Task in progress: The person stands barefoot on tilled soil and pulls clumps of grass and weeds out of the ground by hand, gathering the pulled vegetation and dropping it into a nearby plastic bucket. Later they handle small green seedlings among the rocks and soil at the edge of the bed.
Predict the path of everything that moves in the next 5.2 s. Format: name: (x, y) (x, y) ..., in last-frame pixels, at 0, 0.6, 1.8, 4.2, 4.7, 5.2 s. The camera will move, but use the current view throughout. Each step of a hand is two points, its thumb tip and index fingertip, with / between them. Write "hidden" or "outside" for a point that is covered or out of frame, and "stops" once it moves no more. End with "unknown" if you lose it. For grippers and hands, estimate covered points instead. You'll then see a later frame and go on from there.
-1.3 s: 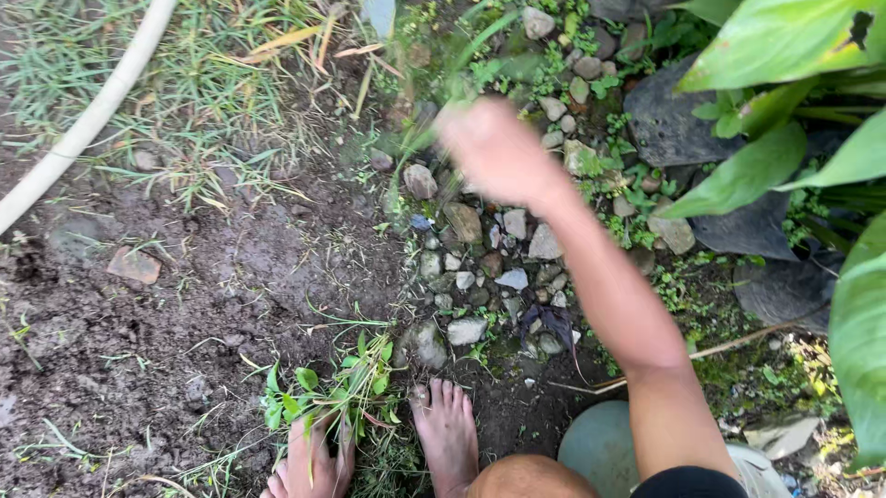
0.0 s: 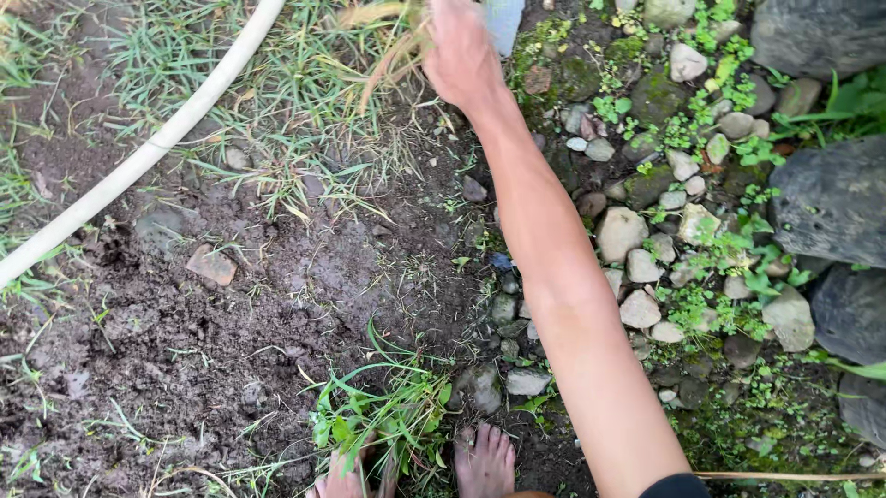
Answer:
tuft of dry yellow-brown grass: hidden (369, 142) (426, 361) stops
left hand: (388, 469)/(364, 428) (385, 464)/(358, 424) (364, 460)/(364, 432) unknown

